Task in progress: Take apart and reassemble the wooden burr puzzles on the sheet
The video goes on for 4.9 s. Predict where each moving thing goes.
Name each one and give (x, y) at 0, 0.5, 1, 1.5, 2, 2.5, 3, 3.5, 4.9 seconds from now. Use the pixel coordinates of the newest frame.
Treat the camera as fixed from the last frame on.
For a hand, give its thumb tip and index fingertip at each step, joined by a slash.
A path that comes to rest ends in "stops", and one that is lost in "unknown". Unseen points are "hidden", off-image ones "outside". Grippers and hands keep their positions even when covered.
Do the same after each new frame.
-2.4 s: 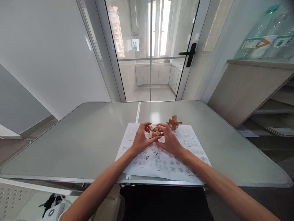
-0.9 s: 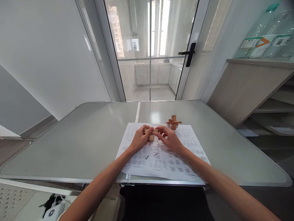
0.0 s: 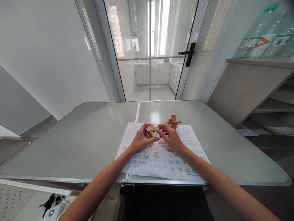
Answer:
small light wooden burr puzzle: (153, 131) (146, 126) (147, 125) (147, 125) (149, 126) (152, 127) (153, 128) (154, 129) (155, 131)
short light wooden puzzle stick: (154, 135) (154, 135) (155, 135) (157, 129) (156, 131) (158, 130) (157, 132) (160, 132) hidden
left hand: (160, 139)/(154, 128) (154, 130)/(146, 122) (155, 131)/(147, 123) (156, 132)/(148, 122) (156, 134)/(149, 122) (158, 135)/(152, 122) (158, 136)/(153, 122) (158, 135)/(154, 123) (155, 136)/(156, 126)
right hand: (157, 130)/(157, 128) (152, 144)/(151, 129) (153, 139)/(153, 131) (159, 127)/(160, 132) (159, 129)/(159, 137) (158, 128)/(159, 134) (158, 130)/(164, 139) (156, 132)/(162, 138) (156, 135)/(164, 141)

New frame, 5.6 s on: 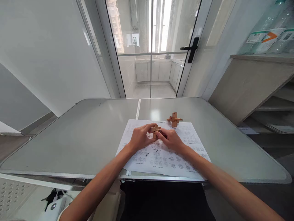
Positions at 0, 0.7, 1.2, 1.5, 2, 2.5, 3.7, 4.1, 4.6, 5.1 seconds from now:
small light wooden burr puzzle: (155, 130) (156, 129) (156, 130) (156, 128) (163, 121) (165, 123) (169, 117) stops
left hand: (156, 136)/(156, 126) (161, 140)/(157, 124) (161, 140)/(158, 124) (160, 137)/(157, 120) (157, 131)/(154, 119) (157, 131)/(155, 126) (157, 133)/(157, 134) (154, 134)/(156, 135) (151, 136)/(154, 136) (151, 136)/(153, 136)
right hand: (157, 132)/(163, 139) (161, 127)/(162, 133) (161, 125)/(165, 136) (161, 124)/(165, 136) (164, 122)/(165, 125) (166, 123)/(167, 123) (165, 122)/(167, 123) (163, 122)/(165, 125) stops

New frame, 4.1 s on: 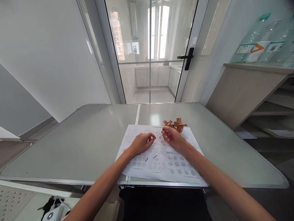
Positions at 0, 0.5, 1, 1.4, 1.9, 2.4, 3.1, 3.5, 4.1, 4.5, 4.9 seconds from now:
brown wooden cross puzzle (main notched slat): (179, 125) (179, 125) (179, 125) (179, 125) (179, 125) (179, 125) (179, 125) (179, 125) (178, 122) (179, 119) (167, 123)
right hand: (163, 127)/(164, 130) (162, 127)/(163, 130) (162, 127)/(164, 131) (161, 127)/(164, 130) (162, 127)/(164, 130) (162, 126)/(164, 130) (177, 117)/(172, 129) (174, 118)/(173, 126) (173, 119)/(171, 124) (172, 119)/(168, 124) (162, 127)/(161, 131)

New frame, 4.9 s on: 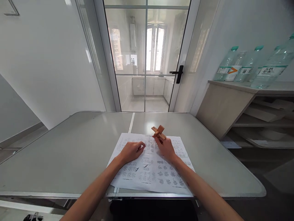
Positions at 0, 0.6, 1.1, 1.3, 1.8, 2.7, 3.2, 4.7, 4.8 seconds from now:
brown wooden cross puzzle (main notched slat): (159, 133) (151, 140) (148, 144) (147, 148) (146, 147) (146, 146) (145, 143) (147, 147) (147, 147)
left hand: (143, 148)/(145, 148) (146, 150)/(142, 149) (150, 159)/(145, 132) (150, 162)/(148, 137) (150, 159)/(147, 138) (150, 158)/(147, 138) (149, 152)/(145, 135) (153, 161)/(149, 139) (152, 159)/(149, 141)
right hand: (155, 137)/(154, 140) (153, 143)/(155, 148) (151, 146)/(152, 152) (150, 150)/(152, 156) (149, 150)/(149, 155) (149, 149)/(149, 152) (153, 139)/(153, 148) (151, 141)/(153, 152) (151, 141)/(152, 152)

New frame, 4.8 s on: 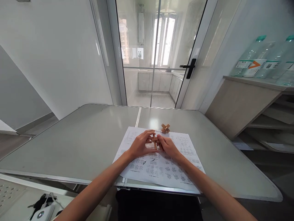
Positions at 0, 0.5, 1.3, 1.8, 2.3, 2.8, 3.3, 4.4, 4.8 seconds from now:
brown wooden cross puzzle (main notched slat): (155, 141) (154, 136) (156, 136) (161, 130) (160, 130) (158, 132) (157, 134) (155, 140) (155, 139)
brown slotted wooden slat: hidden hidden (151, 142) (141, 136) (133, 130) (130, 132) hidden (134, 136) (134, 136)
brown slotted wooden slat: hidden (154, 135) (155, 134) (162, 130) (161, 131) (159, 132) (158, 134) (153, 140) (153, 140)
left hand: (159, 153)/(156, 135) (157, 148)/(157, 144) (157, 149)/(161, 145) (155, 140)/(156, 139) (141, 132)/(144, 128) (141, 133)/(140, 129) (145, 131)/(143, 123) (157, 151)/(155, 130) (158, 150)/(155, 130)
right hand: (159, 135)/(158, 146) (160, 133)/(160, 144) (161, 133)/(162, 143) (168, 128)/(166, 138) (168, 128)/(164, 138) (166, 129)/(163, 138) (164, 130)/(162, 140) (159, 135)/(162, 145) (159, 134)/(163, 144)

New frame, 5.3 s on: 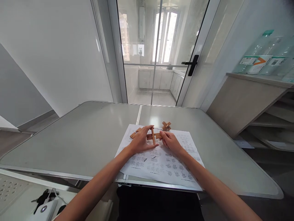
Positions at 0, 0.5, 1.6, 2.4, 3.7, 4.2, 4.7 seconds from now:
brown wooden cross puzzle (main notched slat): (155, 136) (156, 135) (157, 133) (156, 137) (153, 137) (142, 134) (133, 131)
brown slotted wooden slat: (135, 133) (135, 133) hidden hidden hidden (129, 131) (128, 129)
brown slotted wooden slat: (153, 136) (153, 136) (147, 135) (147, 137) hidden hidden (134, 127)
left hand: (158, 146)/(155, 127) (157, 145)/(155, 130) (152, 142)/(150, 131) (152, 143)/(153, 131) (151, 142)/(158, 136) (143, 135)/(150, 132) (145, 138)/(155, 134)
right hand: (161, 131)/(162, 141) (162, 130)/(163, 140) (162, 130)/(163, 137) (161, 132)/(160, 135) (158, 140)/(153, 136) (158, 140)/(154, 138) (158, 140)/(155, 139)

